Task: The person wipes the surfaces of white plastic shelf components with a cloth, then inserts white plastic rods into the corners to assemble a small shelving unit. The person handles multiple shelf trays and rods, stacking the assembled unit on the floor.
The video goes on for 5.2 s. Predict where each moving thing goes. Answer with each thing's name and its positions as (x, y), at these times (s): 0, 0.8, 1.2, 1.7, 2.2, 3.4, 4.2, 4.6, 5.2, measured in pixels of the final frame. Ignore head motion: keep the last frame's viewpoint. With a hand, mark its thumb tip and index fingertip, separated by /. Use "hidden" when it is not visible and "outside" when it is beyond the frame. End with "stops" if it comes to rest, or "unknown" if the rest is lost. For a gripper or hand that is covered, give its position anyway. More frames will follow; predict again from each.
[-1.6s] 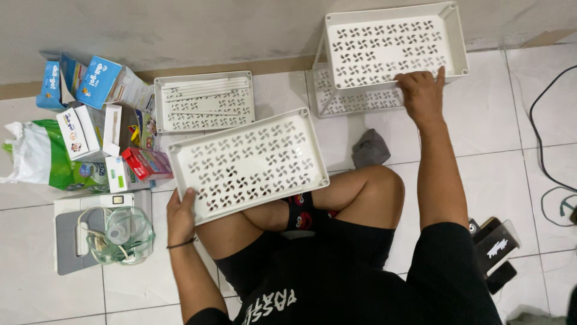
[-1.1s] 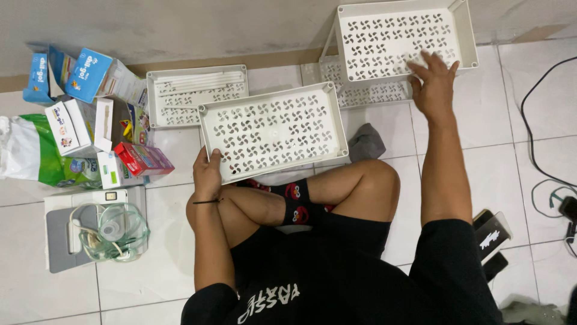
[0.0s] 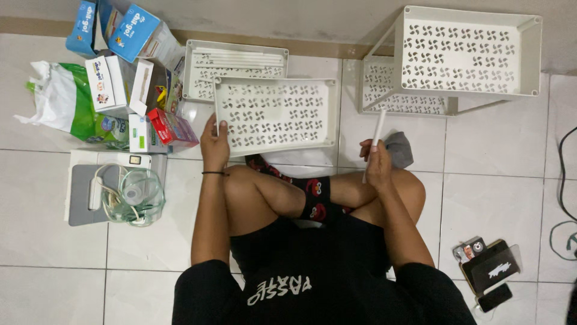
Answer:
white perforated plastic shelf tray: (275, 116) (235, 79) (201, 64) (199, 72) (273, 86) (297, 90) (319, 112) (303, 103) (302, 106)
white plastic rod: (374, 144) (335, 141) (317, 127) hidden hidden hidden hidden hidden hidden
gray and yellow cloth: (398, 150) (398, 150) (398, 150) (398, 150) (398, 150) (390, 149) (335, 138) (303, 144) (320, 135)
left hand: (224, 123)/(218, 114) (193, 123)/(188, 113) (176, 136)/(167, 128) (172, 142)/(164, 135) (231, 140)/(225, 128) (253, 147)/(237, 126) (283, 158)/(265, 138) (268, 154)/(250, 136) (263, 154)/(246, 137)
right hand: (374, 145)/(363, 145) (330, 142)/(338, 135) (318, 121)/(322, 123) (299, 114)/(296, 107) (404, 179)/(414, 173) (387, 151)/(398, 143) (310, 156)/(311, 140) (280, 185)/(278, 170) (293, 167)/(293, 158)

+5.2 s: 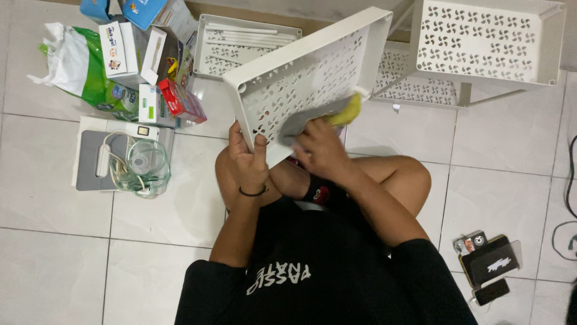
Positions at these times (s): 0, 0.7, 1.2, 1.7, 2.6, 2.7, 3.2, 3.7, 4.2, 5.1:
white perforated plastic shelf tray: (307, 86) (322, 83) (316, 83) (306, 91) (320, 80) (324, 76) (328, 82) (318, 70) (331, 76) (315, 80)
gray and yellow cloth: (322, 116) (325, 124) (323, 128) (322, 125) (322, 130) (325, 120) (312, 144) (320, 126) (312, 144) (343, 108)
left hand: (262, 134)/(246, 116) (262, 125)/(254, 106) (254, 124)/(248, 107) (257, 129)/(243, 110) (251, 121)/(243, 97) (257, 120)/(246, 95) (260, 110)/(254, 93) (258, 111)/(251, 94) (267, 114)/(258, 95) (255, 115)/(247, 96)
right hand: (293, 150)/(294, 141) (272, 153)/(267, 138) (285, 158)/(267, 151) (286, 148)/(280, 141) (293, 135)/(304, 129) (289, 143)/(292, 138) (283, 151)/(295, 140) (273, 142)/(271, 134) (294, 146)/(308, 132) (307, 136)/(295, 129)

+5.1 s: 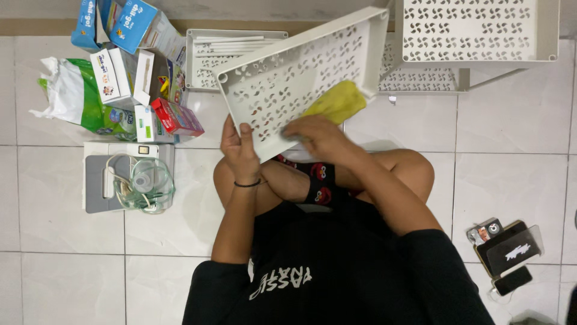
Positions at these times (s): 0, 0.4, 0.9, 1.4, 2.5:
white perforated plastic shelf tray: (300, 83) (298, 87) (293, 82) (283, 94) (261, 94)
gray and yellow cloth: (330, 107) (297, 130) (308, 126) (335, 108) (334, 117)
left hand: (245, 123)/(236, 106) (253, 134)/(237, 116) (244, 129)/(237, 114) (239, 142)/(228, 129) (198, 184)/(184, 130)
right hand: (300, 139)/(286, 133) (293, 166)/(273, 149) (288, 148)/(284, 143) (317, 127)/(311, 124) (332, 121)/(327, 119)

